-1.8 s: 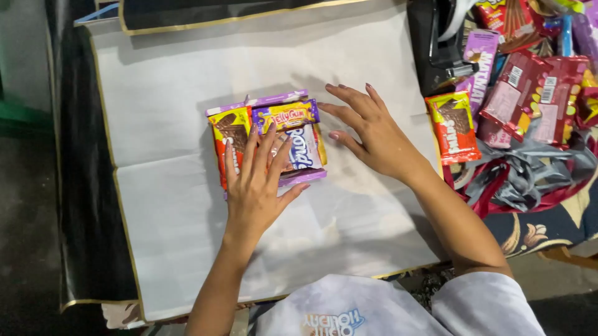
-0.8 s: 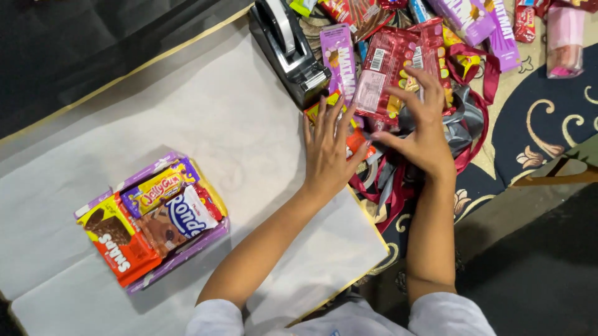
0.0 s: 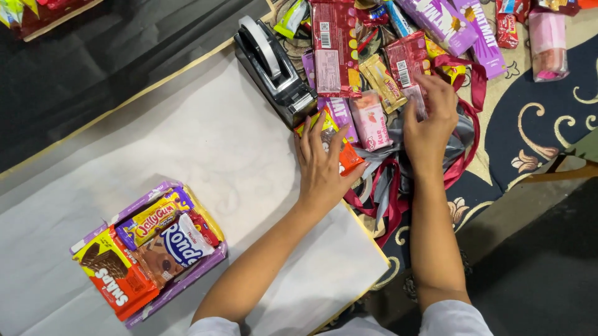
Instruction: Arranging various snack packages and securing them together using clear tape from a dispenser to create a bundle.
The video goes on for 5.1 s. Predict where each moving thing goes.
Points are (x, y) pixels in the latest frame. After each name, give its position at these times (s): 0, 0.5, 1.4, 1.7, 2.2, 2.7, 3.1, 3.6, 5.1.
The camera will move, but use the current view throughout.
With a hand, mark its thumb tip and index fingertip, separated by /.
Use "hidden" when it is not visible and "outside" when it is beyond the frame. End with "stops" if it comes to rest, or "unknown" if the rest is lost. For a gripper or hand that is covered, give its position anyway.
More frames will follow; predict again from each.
red JellyGum packet: (382, 83) (428, 83) (322, 133) (346, 143) (343, 150) (320, 186) (240, 224) (143, 232) (137, 226)
grey satin ribbon: (406, 149) (429, 107) (430, 115) (444, 135) stops
left hand: (366, 164)/(346, 127) (364, 160)/(355, 136) (323, 146)/(321, 142) (337, 152)/(343, 141) (332, 156)/(326, 148) (307, 192)/(306, 185) (229, 228)/(220, 229) (118, 246)/(111, 238) (107, 240)/(105, 230)
right hand: (413, 99)/(414, 73) (438, 97)/(443, 98) (420, 95)/(439, 75) (359, 148)/(370, 112) (357, 145)/(372, 148) (330, 175)/(344, 167) (262, 218)/(261, 200) (167, 212)/(155, 213) (167, 205)/(150, 201)

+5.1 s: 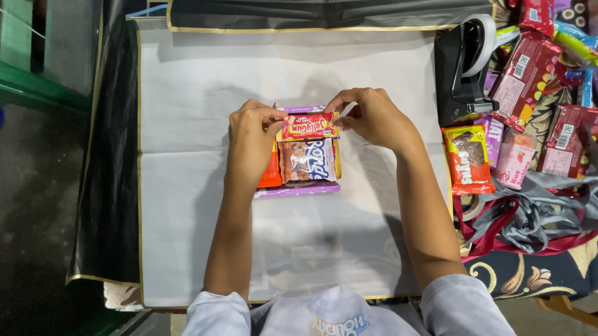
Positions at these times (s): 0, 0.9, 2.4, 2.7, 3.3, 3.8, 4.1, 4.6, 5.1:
left hand: (278, 122)/(284, 114) (281, 137)/(282, 118) (286, 140)/(288, 118) (286, 140)/(288, 117) (286, 140)/(288, 120) (306, 213)/(322, 114) (292, 207)/(326, 123) (291, 196)/(310, 114) (292, 198)/(301, 106)
right hand: (340, 124)/(329, 113) (326, 134)/(320, 113) (326, 139)/(320, 115) (326, 140)/(319, 115) (324, 127)/(319, 117) (321, 126)/(310, 105) (304, 129)/(300, 104) (306, 130)/(301, 109) (308, 132)/(304, 110)

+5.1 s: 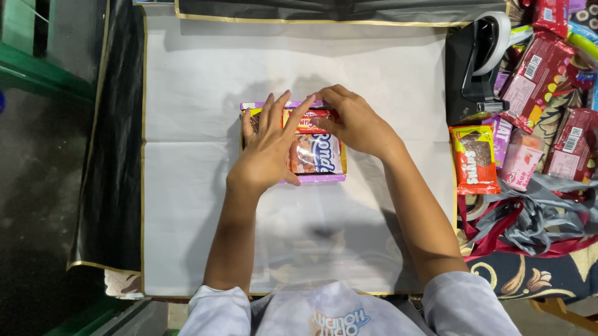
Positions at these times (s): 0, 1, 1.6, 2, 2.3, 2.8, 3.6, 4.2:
left hand: (297, 191)/(310, 98) (272, 159)/(262, 102) (267, 220)/(245, 134) (279, 193)/(265, 147) (276, 184)/(266, 148) (277, 184)/(267, 150) (272, 181)/(265, 149) (273, 181)/(265, 150)
right hand: (316, 124)/(313, 101) (319, 187)/(290, 121) (327, 216)/(330, 143) (322, 198)/(339, 134) (323, 184)/(337, 133) (325, 181)/(340, 128) (321, 180)/(339, 130) (323, 191)/(336, 142)

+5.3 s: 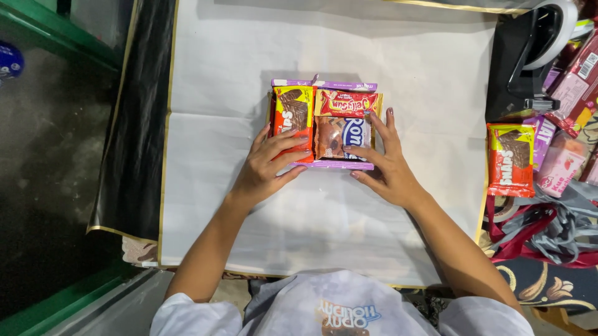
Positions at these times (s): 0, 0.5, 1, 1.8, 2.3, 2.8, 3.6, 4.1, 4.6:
left hand: (307, 164)/(307, 155) (307, 166)/(307, 155) (306, 166)/(307, 156) (308, 176)/(307, 154) (305, 166)/(306, 154) (317, 167)/(328, 163) (317, 165)/(329, 167) stops
right hand: (349, 171)/(343, 149) (348, 173)/(344, 149) (352, 171)/(354, 136) (350, 173)/(356, 134) (351, 170)/(356, 134) (352, 170)/(358, 135) (564, 96)/(556, 91) (553, 89)/(547, 102) (551, 113)/(544, 120)

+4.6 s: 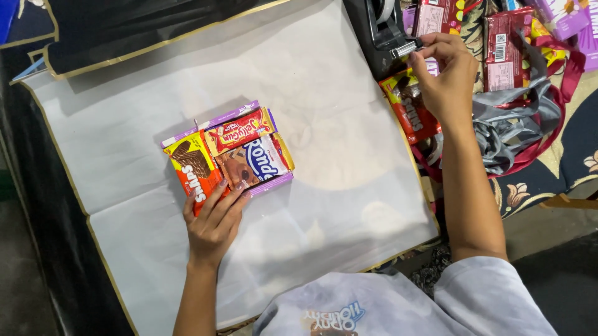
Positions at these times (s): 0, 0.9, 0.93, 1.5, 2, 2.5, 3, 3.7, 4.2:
left hand: (238, 198)/(247, 196) (239, 197)/(239, 195) (238, 198)/(239, 195) (232, 202)/(211, 189) (231, 203)/(217, 192) stops
right hand: (413, 53)/(411, 61) (382, 77)/(371, 84) (367, 88)/(359, 91) (243, 202)/(225, 199) (255, 200)/(243, 198) (255, 210)/(244, 203) (246, 222)/(232, 211) (247, 219)/(233, 210) (245, 217)/(231, 204)

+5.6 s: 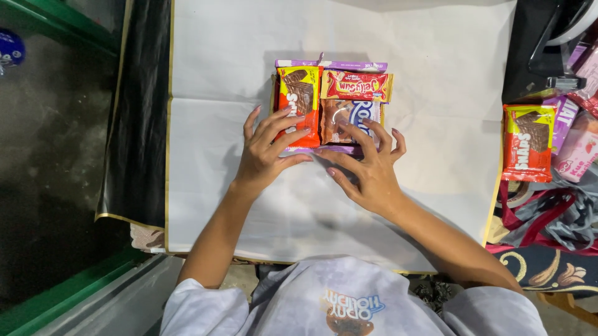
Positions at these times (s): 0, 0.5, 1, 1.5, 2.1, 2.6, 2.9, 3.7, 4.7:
right hand: (329, 168)/(322, 154) (332, 165)/(324, 152) (331, 161)/(325, 150) (332, 161)/(324, 145) (336, 156)/(322, 140) (336, 156)/(324, 139) (332, 162)/(324, 147) (322, 168)/(320, 149) (330, 174)/(325, 159)

